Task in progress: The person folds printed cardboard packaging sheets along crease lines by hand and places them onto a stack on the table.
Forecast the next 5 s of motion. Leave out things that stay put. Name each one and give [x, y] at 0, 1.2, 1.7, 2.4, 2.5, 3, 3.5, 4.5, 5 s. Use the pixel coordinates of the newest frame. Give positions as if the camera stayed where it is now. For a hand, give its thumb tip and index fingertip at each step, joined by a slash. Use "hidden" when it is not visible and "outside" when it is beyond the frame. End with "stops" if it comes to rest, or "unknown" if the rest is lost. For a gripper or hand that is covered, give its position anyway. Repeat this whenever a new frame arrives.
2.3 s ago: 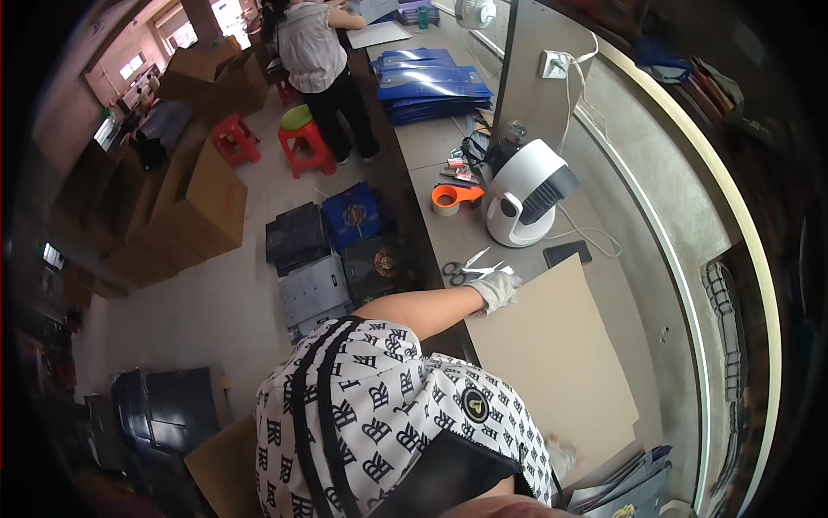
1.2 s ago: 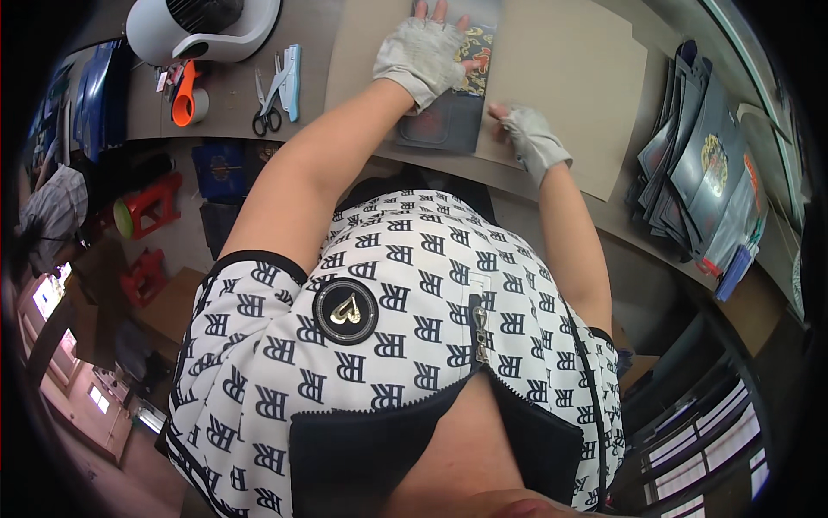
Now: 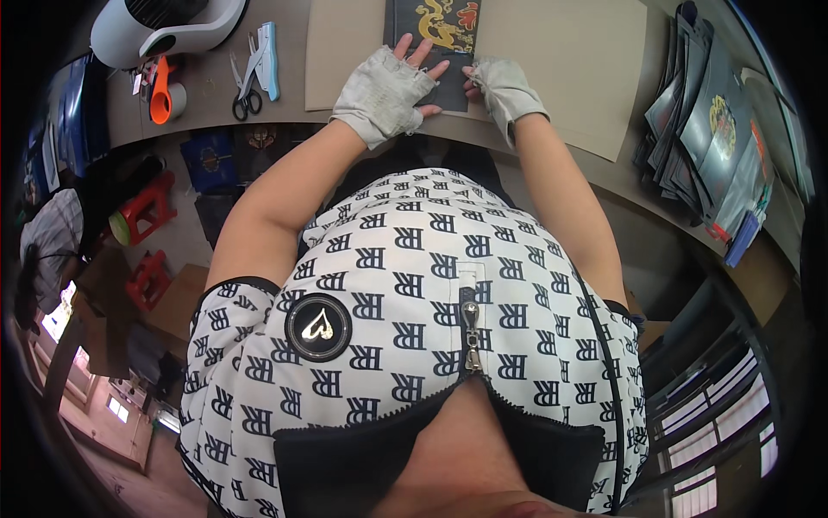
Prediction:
gray printed cardboard sheet with gold emblem: [498, 45] [505, 33] [504, 39] [515, 27] [513, 23] [504, 27] [514, 32] [497, 31] [474, 42]
left hand: [435, 107]/[444, 64] [430, 102]/[435, 71] [406, 69]/[400, 31] outside outside [401, 41]/[396, 5] [421, 15]/[394, 2] [430, 39]/[421, 9] [433, 38]/[418, 5]
right hand: [456, 68]/[461, 79] [440, 71]/[454, 38] [434, 79]/[451, 40] [431, 96]/[448, 57] [430, 96]/[446, 56] [432, 86]/[449, 46] [445, 79]/[464, 44] [561, 83]/[584, 49] [487, 64]/[503, 22]

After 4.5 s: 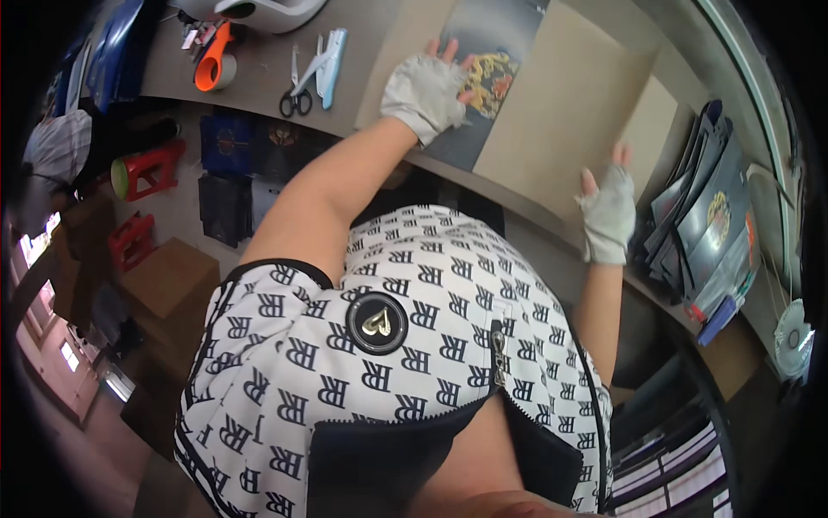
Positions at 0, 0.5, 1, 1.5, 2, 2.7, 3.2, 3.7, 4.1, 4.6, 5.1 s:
gray printed cardboard sheet with gold emblem: [537, 104] [512, 110] [510, 109] [515, 106] [518, 103] [520, 105] [502, 103] [512, 105] [520, 110] [518, 112] [520, 104]
left hand: [469, 93]/[469, 58] [472, 94]/[468, 54] [477, 92]/[470, 53] [478, 92]/[471, 54] [480, 91]/[473, 50] [507, 89]/[518, 55] [509, 22]/[504, 9] [525, 31]/[523, 25] [534, 53]/[535, 32] [538, 55]/[546, 23] [537, 53]/[545, 24]
right hand: [582, 172]/[616, 144] [518, 136]/[546, 97] [521, 114]/[565, 87] [527, 130]/[565, 101] [518, 132]/[557, 101] [517, 143]/[548, 109] [515, 140]/[545, 98] [522, 143]/[551, 104] [525, 147]/[556, 111] [523, 146]/[555, 109] [498, 151]/[509, 119]

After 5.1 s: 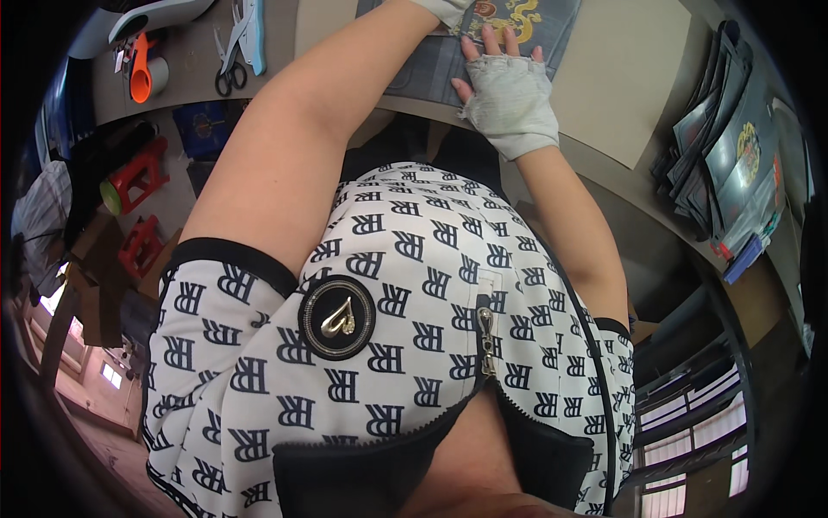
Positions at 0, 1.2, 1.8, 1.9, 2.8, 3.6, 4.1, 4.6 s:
gray printed cardboard sheet with gold emblem: [476, 19] outside [466, 12] [472, 9] [481, 7] outside [497, 16] [494, 33]
left hand: outside [460, 88]/[472, 45] [458, 110]/[468, 62] [459, 109]/[468, 62] [461, 101]/[477, 52] [484, 100]/[499, 51] [497, 121]/[505, 71] outside
right hand: [462, 79]/[467, 39] [473, 89]/[476, 48] outside outside [486, 86]/[510, 39] [520, 91]/[547, 54] outside outside

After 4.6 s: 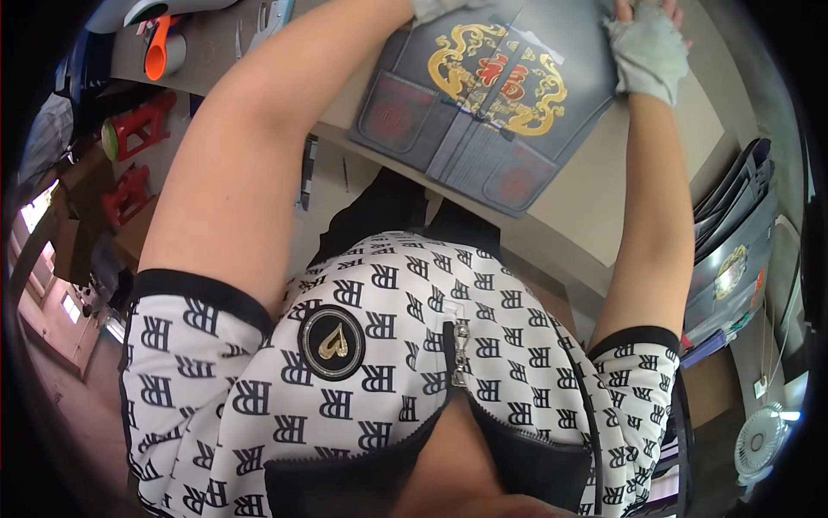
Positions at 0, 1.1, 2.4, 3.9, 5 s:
gray printed cardboard sheet with gold emblem: [501, 75] [487, 28] [722, 211] stops
gray printed cardboard sheet with gold emblem: hidden [607, 101] [607, 101] [492, 0] [529, 45]
left hand: outside [389, 16]/outside [549, 52]/[550, 11] outside [485, 7]/outside
right hand: [625, 7]/outside [529, 126]/[533, 134] [685, 278]/[679, 275] [594, 101]/[639, 129] [470, 34]/[480, 56]

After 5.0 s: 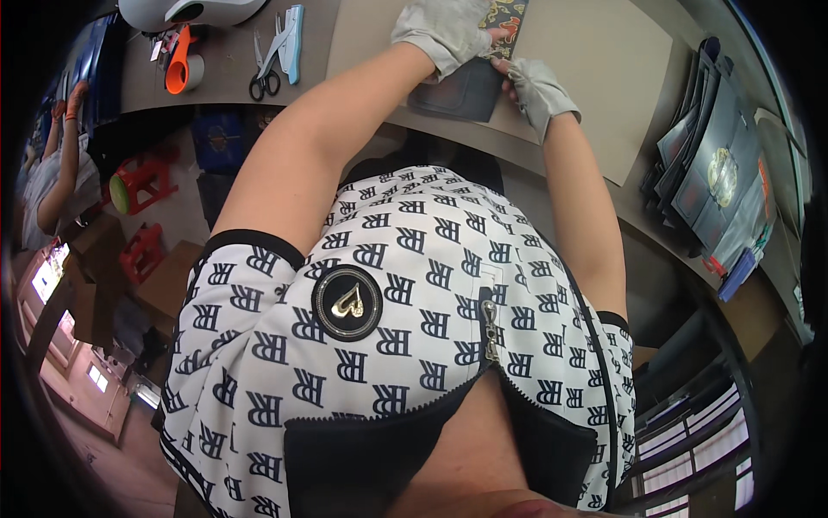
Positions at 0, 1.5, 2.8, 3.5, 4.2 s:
gray printed cardboard sheet with gold emblem: [537, 67] [521, 96] [517, 99] [526, 85] [536, 65]
left hand: [506, 32]/outside [456, 122]/[471, 70] [458, 118]/[469, 69] [456, 119]/[467, 69] [425, 86]/[423, 45]
right hand: [491, 60]/[500, 80] [489, 64]/[490, 82] [487, 80]/[489, 89] [488, 75]/[511, 57] [468, 81]/[490, 50]

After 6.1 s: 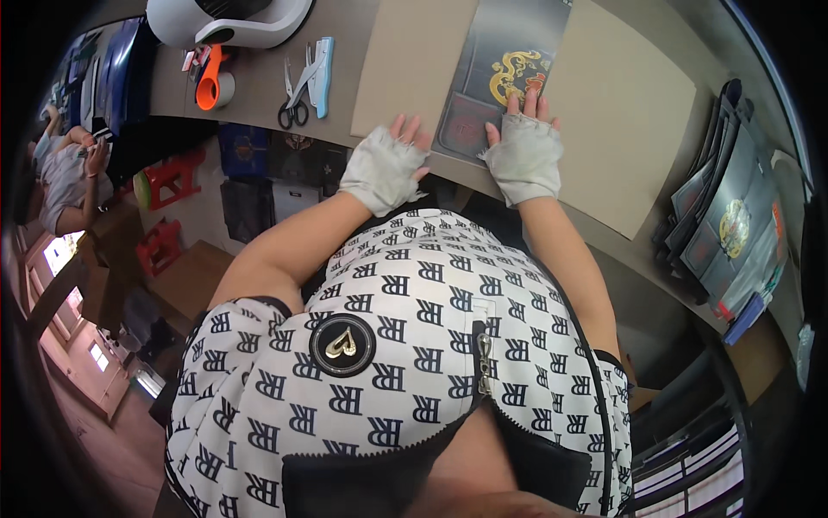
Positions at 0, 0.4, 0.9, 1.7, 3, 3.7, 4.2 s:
gray printed cardboard sheet with gold emblem: [567, 97] [560, 98] [537, 101] [541, 104] [551, 107] [543, 116] [542, 112]
left hand: [423, 164]/[424, 124] [489, 67]/[458, 20] [454, 55]/[418, 15] [485, 98]/[480, 50] [461, 156]/[487, 107] [468, 156]/[491, 120] [466, 161]/[487, 131]
right hand: [491, 127]/[515, 95] [519, 134]/[557, 110] [610, 166]/[650, 181] [602, 161]/[647, 140] [510, 118]/[515, 128] [510, 129]/[514, 123] [511, 123]/[521, 115]

